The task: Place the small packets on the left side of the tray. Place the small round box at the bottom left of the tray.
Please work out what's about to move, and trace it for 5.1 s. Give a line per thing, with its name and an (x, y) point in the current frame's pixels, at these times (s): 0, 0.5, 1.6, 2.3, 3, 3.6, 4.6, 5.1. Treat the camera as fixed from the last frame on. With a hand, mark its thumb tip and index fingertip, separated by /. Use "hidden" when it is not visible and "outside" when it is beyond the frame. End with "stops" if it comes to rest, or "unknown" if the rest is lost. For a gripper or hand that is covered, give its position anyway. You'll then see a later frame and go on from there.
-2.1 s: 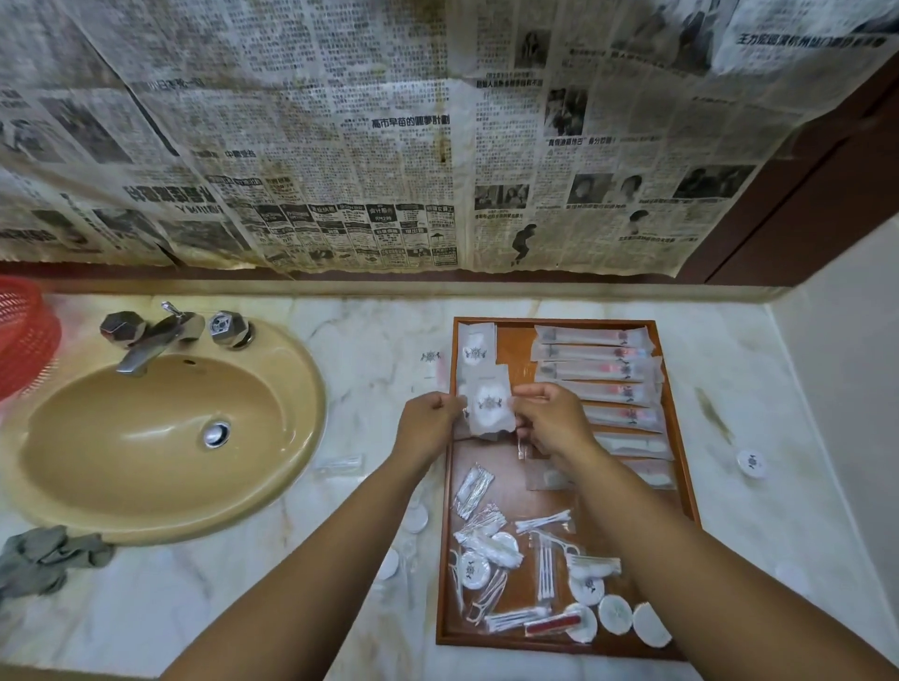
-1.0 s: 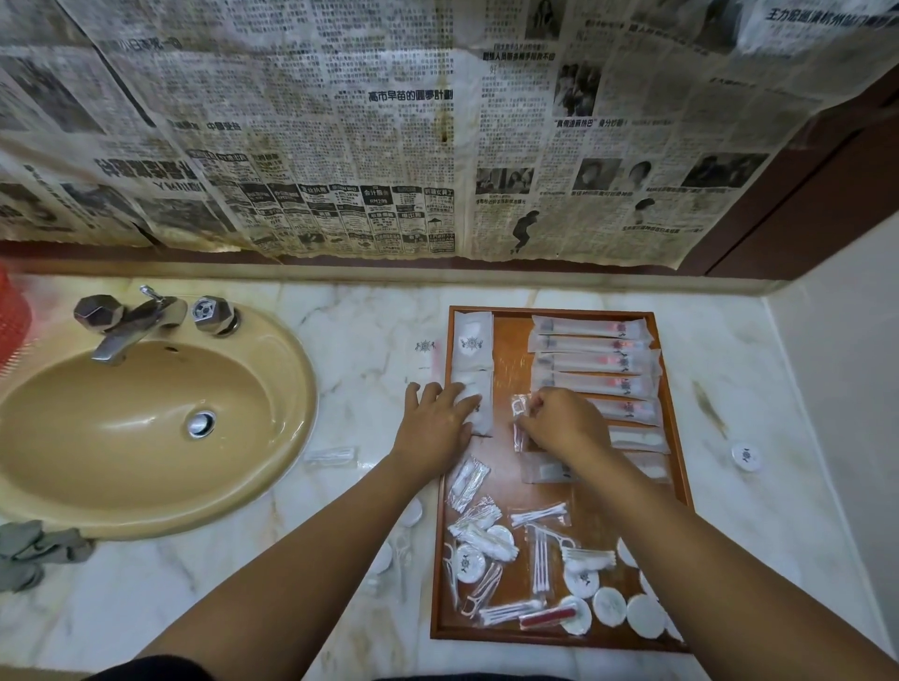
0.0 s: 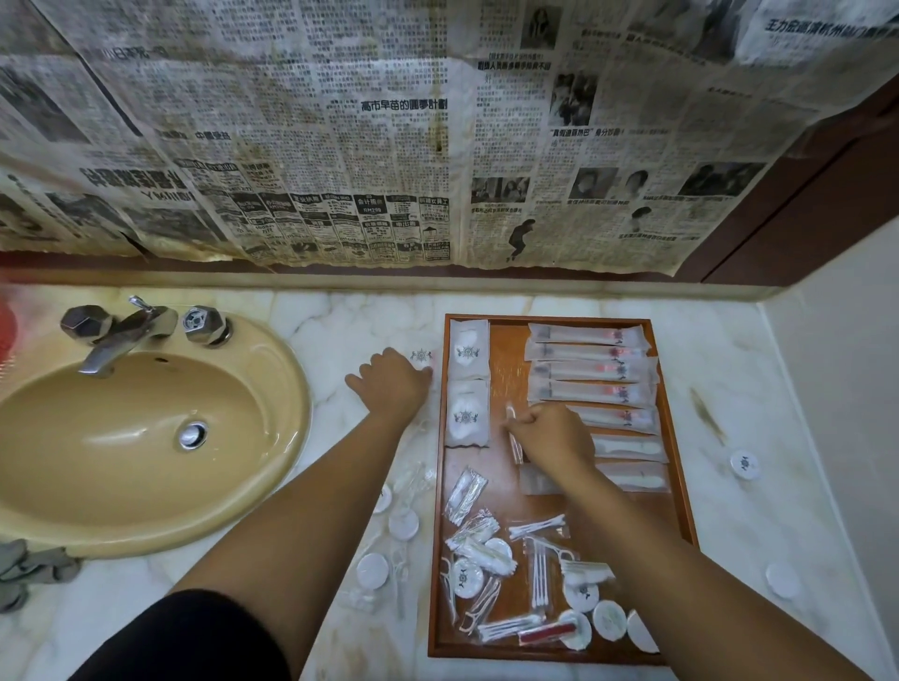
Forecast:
wrapped dental floss pick: (514, 433) (507, 462) hidden hidden hidden hidden hidden hidden
translucent flat sachet with logo: (421, 361) (412, 397) hidden hidden hidden hidden hidden hidden
small round white box with logo: (744, 465) (744, 465) (744, 465) (744, 465) (744, 465) (744, 465) (756, 471) (732, 481)
bunch of wrapped swabs and floss picks: (492, 559) (492, 559) (482, 553) (478, 585) (501, 582) (504, 594) stops
left hand: (427, 367)/(396, 370) (406, 399)/(396, 392) (375, 506)/(358, 465) (404, 536)/(385, 498) (398, 476)/(414, 443) (536, 557)/(542, 530) (761, 487)/(741, 456) (728, 495)/(731, 463)
right hand: (510, 419)/(527, 447) (512, 456)/(508, 466) (483, 509)/(453, 474) (503, 583)/(461, 533) (578, 591)/(536, 548) (605, 581)/(589, 549) (671, 600)/(676, 576) (672, 600)/(675, 584)

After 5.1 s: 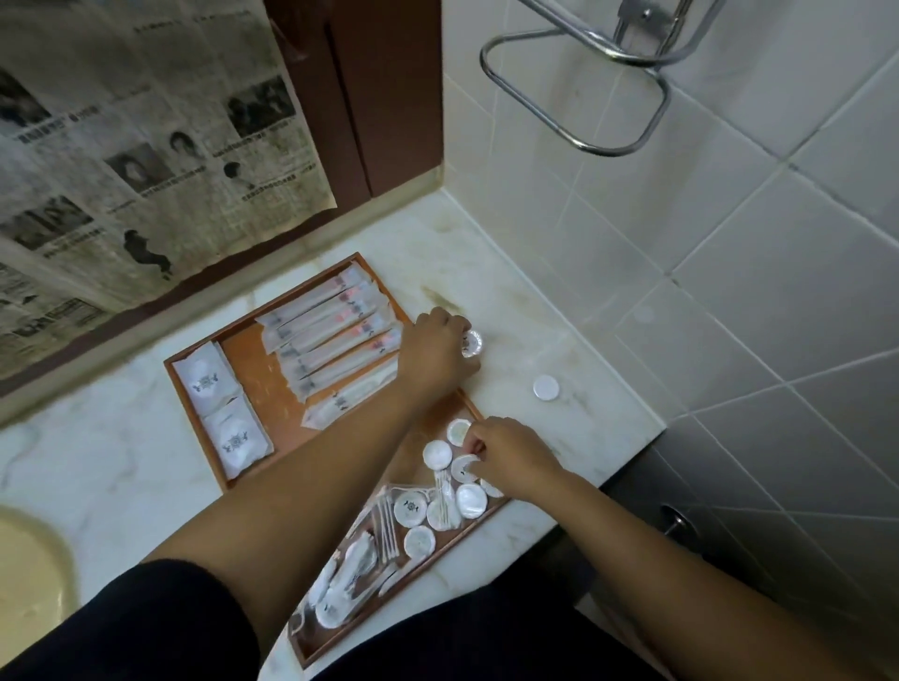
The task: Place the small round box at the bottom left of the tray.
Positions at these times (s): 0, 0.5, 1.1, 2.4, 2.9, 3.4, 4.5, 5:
small round white box with logo: (469, 343) (274, 473) (182, 543) (278, 476) stops
small round white box with logo: (465, 468) (363, 458) (260, 481) hidden hidden hidden hidden hidden
small round box with greenish center: (459, 431) hidden hidden hidden (453, 434) (460, 433) (420, 434) (256, 497)
small round white box with logo: (410, 508) (410, 508) (410, 508) (410, 508) (410, 508) (409, 510) (383, 505) (201, 574)
left hand: (468, 357)/(461, 330) (284, 495)/(266, 459) (193, 556)/(176, 532) (261, 500)/(276, 456) (367, 481)/(372, 461) (399, 531)/(401, 501) (387, 527)/(384, 488) (218, 591)/(189, 564)
right hand: (469, 464)/(467, 450) (371, 457)/(374, 445) (265, 475)/(268, 472) (338, 438)/(328, 432) (448, 437)/(439, 423) (478, 447)/(448, 417) (419, 456)/(419, 430) (251, 523)/(263, 483)

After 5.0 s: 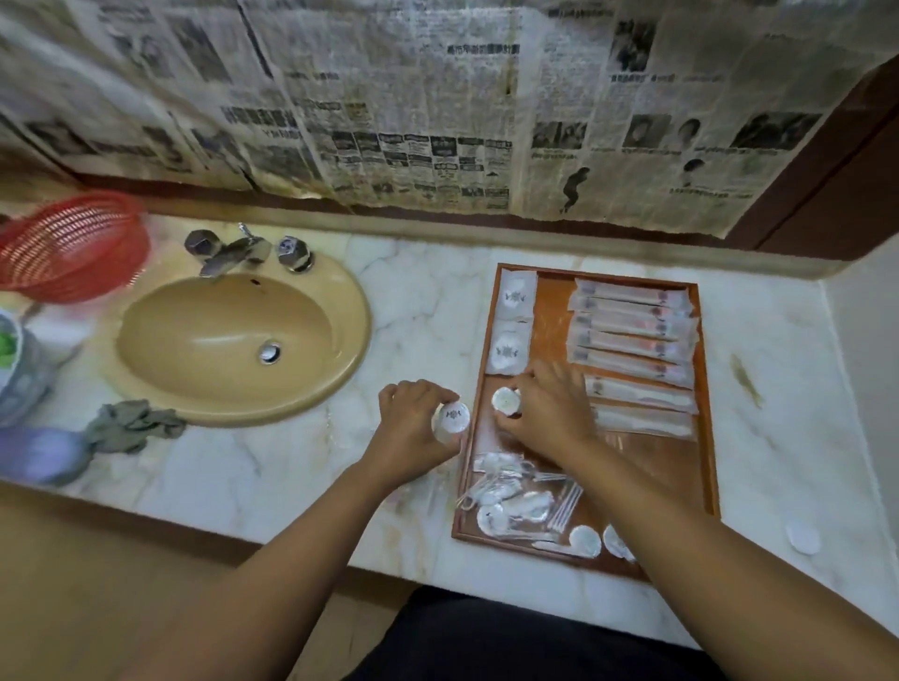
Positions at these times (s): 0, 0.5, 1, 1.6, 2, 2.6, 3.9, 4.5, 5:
small round white box with logo: (454, 417) (443, 406) (518, 398) (525, 401) (521, 396) (524, 395) (518, 400) (518, 400) hidden
small round white box with logo: hidden hidden hidden hidden hidden hidden (417, 426) (536, 399) (525, 396)
small round white box: hidden hidden hidden hidden hidden (411, 464) (411, 467) (438, 407) (479, 393)
left hand: (459, 437)/(454, 404) (440, 423)/(444, 391) (512, 411)/(525, 382) (492, 409)/(488, 397) (486, 406)/(479, 397) (467, 393)/(461, 372) (405, 478)/(407, 454) (447, 420)/(445, 385) (487, 408)/(477, 384)
right hand: (499, 414)/(519, 395) (482, 413)/(502, 394) (562, 432)/(580, 411) (520, 422)/(538, 395) (515, 404)/(521, 382) (510, 412)/(527, 381) (412, 440)/(421, 419) (532, 411)/(532, 385) (521, 407)/(525, 376)

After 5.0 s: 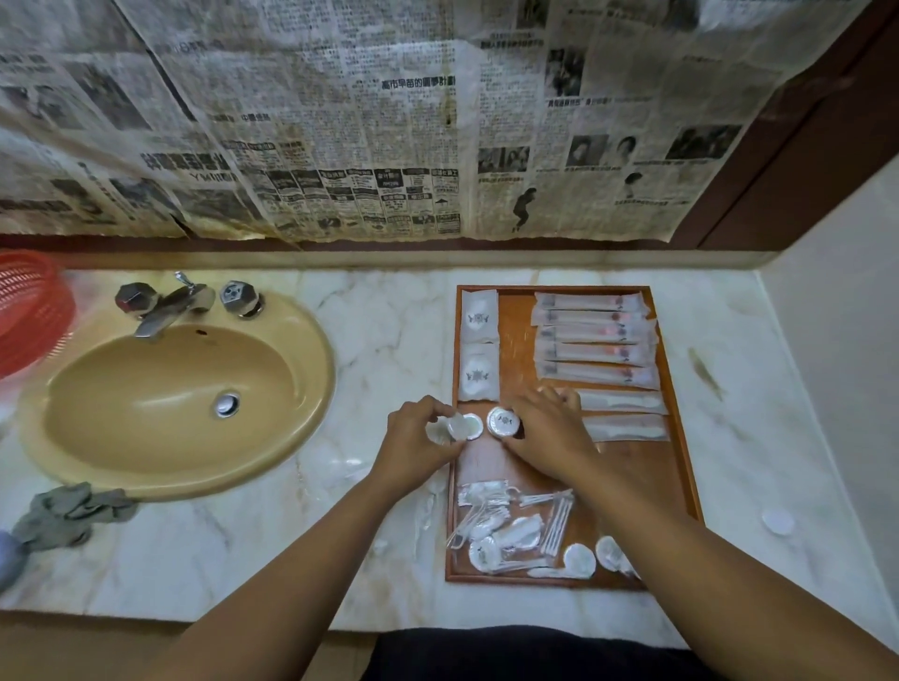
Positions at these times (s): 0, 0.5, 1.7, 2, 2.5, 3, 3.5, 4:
translucent flat sachet with logo: hidden hidden hidden hidden hidden hidden (361, 487) (355, 522)
left hand: (466, 440)/(453, 417) (480, 440)/(468, 414) (466, 442)/(455, 427) (468, 442)/(457, 425) (469, 443)/(459, 425) (418, 436)/(411, 415) (371, 485)/(358, 458) (348, 505)/(339, 469)
right hand: (500, 433)/(500, 400) (498, 427)/(503, 403) (495, 444)/(501, 403) (492, 432)/(502, 404) (506, 429)/(503, 411) (494, 437)/(504, 400) (437, 480)/(441, 448) (438, 488)/(433, 463)

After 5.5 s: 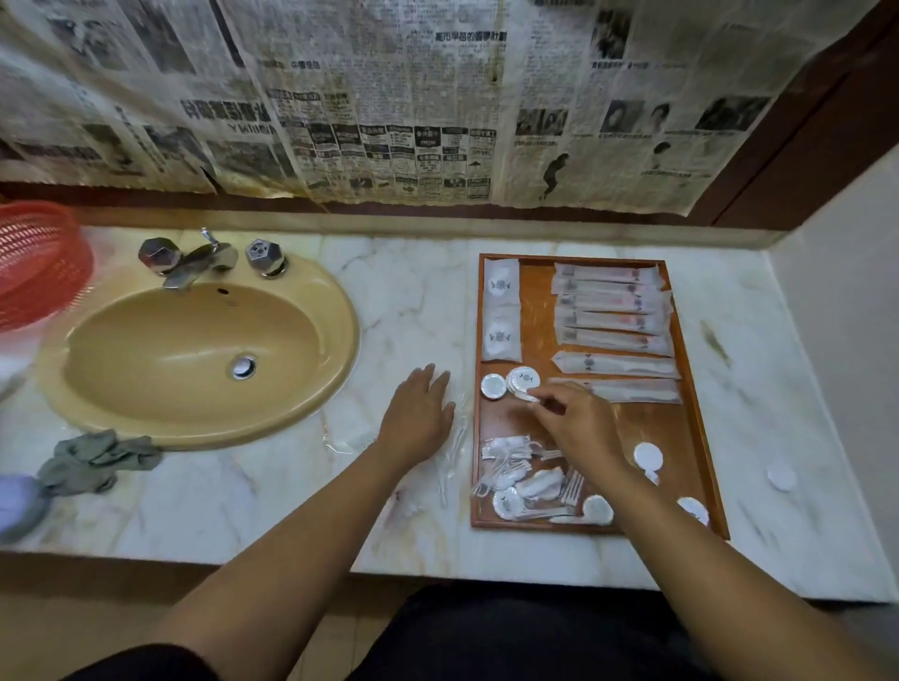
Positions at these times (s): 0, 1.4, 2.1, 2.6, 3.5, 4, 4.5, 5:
small round white box: (525, 396) (493, 384) stops
small round white box: (597, 510) (597, 510) (597, 510) (597, 510) (597, 510) (597, 510) (597, 510) (615, 513)
bunch of wrapped swabs and floss picks: (530, 479) (530, 479) (530, 479) (530, 479) (527, 482) (534, 487) (612, 483) (609, 474)
left hand: (449, 404)/(439, 374) (450, 389)/(455, 354) (451, 391)/(455, 356) (453, 390)/(455, 357) (507, 441)/(503, 399) (511, 481)/(525, 455) (625, 498)/(628, 466) (641, 508)/(657, 498)
right hand: (536, 410)/(534, 395) (512, 386)/(503, 384) (491, 395)/(496, 378) (492, 395)/(489, 378) (536, 431)/(533, 407) (571, 506)/(555, 477) (670, 474)/(654, 457) (676, 510)/(673, 496)

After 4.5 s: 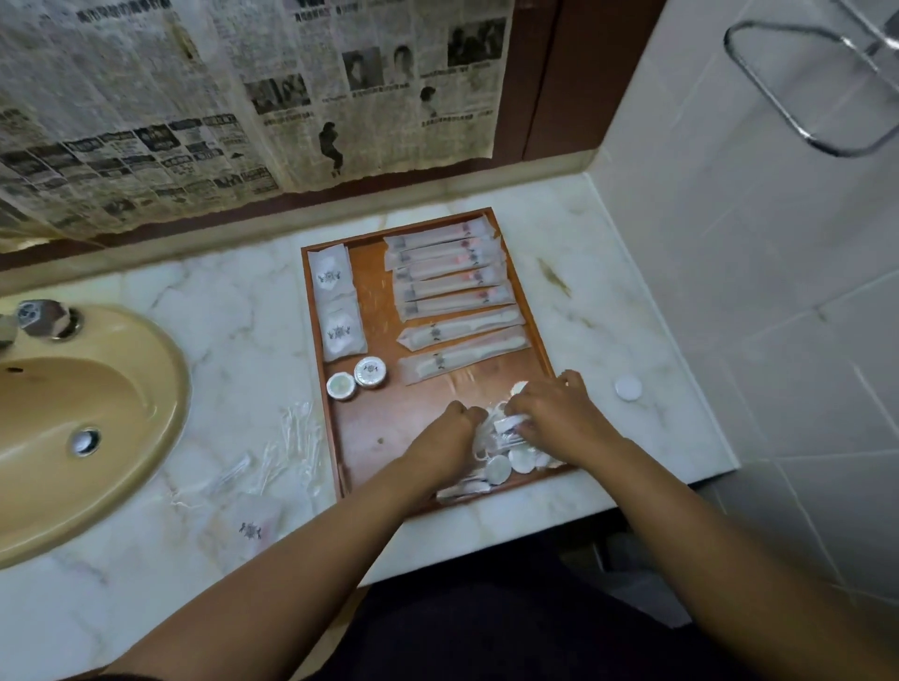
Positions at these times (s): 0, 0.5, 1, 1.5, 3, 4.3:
small round white box: (497, 469) (496, 468) (490, 469) (422, 416) (357, 385) (365, 381)
small round white box with logo: (523, 458) (526, 457) (527, 459) (484, 420) (361, 371) (363, 372)
left hand: (486, 458)/(486, 426) (497, 465)/(513, 449) (497, 468)/(503, 456) (415, 424)/(426, 405) (327, 381)/(326, 379) (337, 384)/(324, 382)
right hand: (520, 422)/(506, 409) (528, 456)/(528, 442) (527, 455)/(526, 445) (483, 420)/(472, 412) (381, 360)/(380, 364) (368, 372)/(362, 366)

